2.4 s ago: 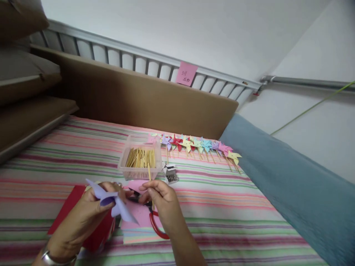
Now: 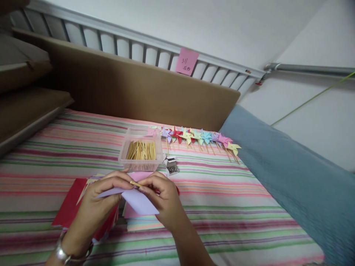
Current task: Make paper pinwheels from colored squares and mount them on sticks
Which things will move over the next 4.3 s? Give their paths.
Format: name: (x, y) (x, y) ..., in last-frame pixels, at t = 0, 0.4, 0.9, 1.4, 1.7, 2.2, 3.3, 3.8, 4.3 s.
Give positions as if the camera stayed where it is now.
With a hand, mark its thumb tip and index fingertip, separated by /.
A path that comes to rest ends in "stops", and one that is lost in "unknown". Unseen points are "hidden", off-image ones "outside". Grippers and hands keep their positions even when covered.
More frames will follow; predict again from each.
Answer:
lavender paper pinwheel: (131, 198) (130, 198) (129, 197) (129, 197) (129, 197) (130, 196) (124, 193) (118, 181) (113, 171)
wooden stick: (137, 185) (137, 185) (135, 185) (136, 185) (136, 185) (136, 184) (130, 184) (135, 183) (139, 181)
right hand: (138, 185)/(135, 186) (138, 186)/(134, 187) (138, 186)/(133, 186) (138, 187)/(133, 186) (139, 186)/(134, 184) (140, 185)/(134, 182) (135, 191)/(132, 179) unknown

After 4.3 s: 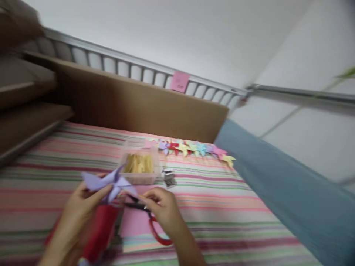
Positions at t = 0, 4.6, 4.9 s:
lavender paper pinwheel: (110, 185) (210, 151) (210, 151)
right hand: (140, 199)/(137, 200) (219, 176)/(216, 175) (173, 181)/(172, 179)

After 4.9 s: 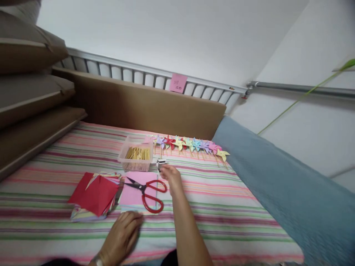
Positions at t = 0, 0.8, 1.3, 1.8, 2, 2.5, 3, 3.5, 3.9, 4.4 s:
red slit paper square: (99, 194) (99, 194) (101, 194) (99, 190) (112, 178) (139, 164) (139, 166) (153, 162) (152, 163) (141, 168)
red slit paper square: hidden hidden hidden hidden (99, 195) (123, 193) (133, 191) (133, 187) (133, 182) (91, 184)
left hand: (136, 228)/(145, 224) (97, 194)/(89, 184) (97, 194)/(90, 184) (92, 195)/(85, 183) (84, 193)/(79, 183) (110, 187)/(104, 175) (137, 197)/(128, 179) (138, 197)/(138, 180) (134, 191)/(137, 186) (87, 175)/(82, 170)
right hand: (162, 167)/(163, 166) (116, 199)/(114, 186) (119, 192)/(116, 185) (116, 183)/(114, 182) (130, 176)/(130, 171) (149, 168)/(152, 163) (148, 171)/(150, 167) (160, 166)/(162, 162) (160, 168)/(162, 163) (151, 171)/(155, 167)

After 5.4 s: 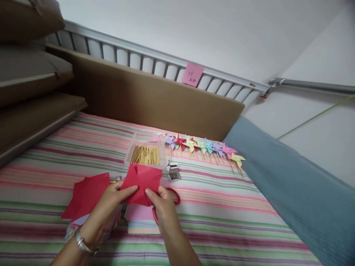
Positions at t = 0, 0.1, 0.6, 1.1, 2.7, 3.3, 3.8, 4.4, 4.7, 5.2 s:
red slit paper square: (141, 184) (140, 186) (136, 189) (140, 196) (141, 194) (141, 192) (141, 194) (145, 198) (147, 196) (148, 191)
left hand: (141, 185)/(141, 182) (139, 185)/(139, 184) (134, 188)/(135, 187) (136, 194)/(138, 189) (132, 192)/(133, 173) (129, 189)/(130, 173) (130, 189)/(131, 175) (135, 194)/(136, 177) (133, 187)/(132, 182) (130, 186)/(128, 181)
right hand: (145, 189)/(144, 185) (144, 190)/(142, 187) (157, 180)/(156, 177) (161, 181)/(159, 181) (162, 181)/(160, 182) (161, 181)/(159, 180) (162, 181)/(158, 180) (150, 191)/(152, 189) (154, 186)/(154, 185) (160, 180)/(160, 180)

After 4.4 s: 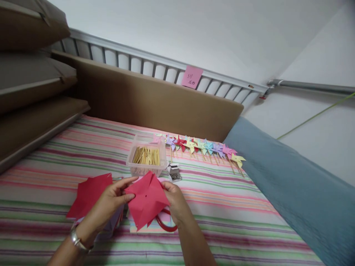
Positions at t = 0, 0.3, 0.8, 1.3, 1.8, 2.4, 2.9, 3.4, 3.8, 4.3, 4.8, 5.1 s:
red slit paper square: (147, 197) (148, 196) (150, 191) (154, 186) (138, 190) (110, 176) (63, 245) outside hidden hidden hidden hidden
red slit paper square: (145, 203) (145, 202) (141, 202) (89, 187) (76, 195) stops
red-handled scissors: (161, 215) (161, 215) (161, 215) (161, 215) (161, 215) (153, 202) (154, 224) hidden hidden hidden hidden hidden
left hand: (137, 193)/(138, 177) (135, 186)/(134, 181) (132, 185)/(130, 181) (89, 172)/(78, 163) (143, 186)/(143, 183) (115, 174)/(112, 170) (63, 246)/(75, 230) outside unknown
right hand: (152, 190)/(153, 189) (155, 186)/(155, 185) (162, 180)/(161, 180) (163, 180)/(163, 178) (148, 186)/(147, 187) (163, 214)/(160, 193) (166, 218)/(161, 200) unknown

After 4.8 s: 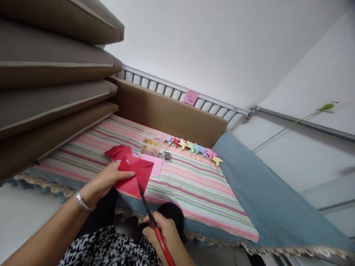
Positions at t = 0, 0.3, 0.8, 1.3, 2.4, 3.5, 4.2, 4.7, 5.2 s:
red slit paper square: (135, 176) (137, 177) (138, 177) (138, 177) (148, 187) (132, 180) (133, 181) (133, 180) (139, 198)
red-handled scissors: (154, 225) (155, 224) (155, 224) (156, 223) (182, 191) (155, 228) (152, 224) (152, 225) (183, 212)
left hand: (138, 174)/(139, 172) (140, 174)/(140, 173) (140, 176)/(141, 173) (142, 175)/(142, 173) (140, 180)/(141, 180) (135, 178)/(136, 177) (136, 179)/(138, 175) (137, 179)/(137, 177) (141, 198)/(141, 195)
right hand: (143, 230)/(142, 224) (143, 229)/(143, 224) (142, 228)/(143, 225) (144, 225)/(144, 224) (162, 188)/(167, 179) (143, 233)/(141, 230) (141, 230)/(139, 226) (143, 232)/(141, 226) (165, 211)/(166, 192)

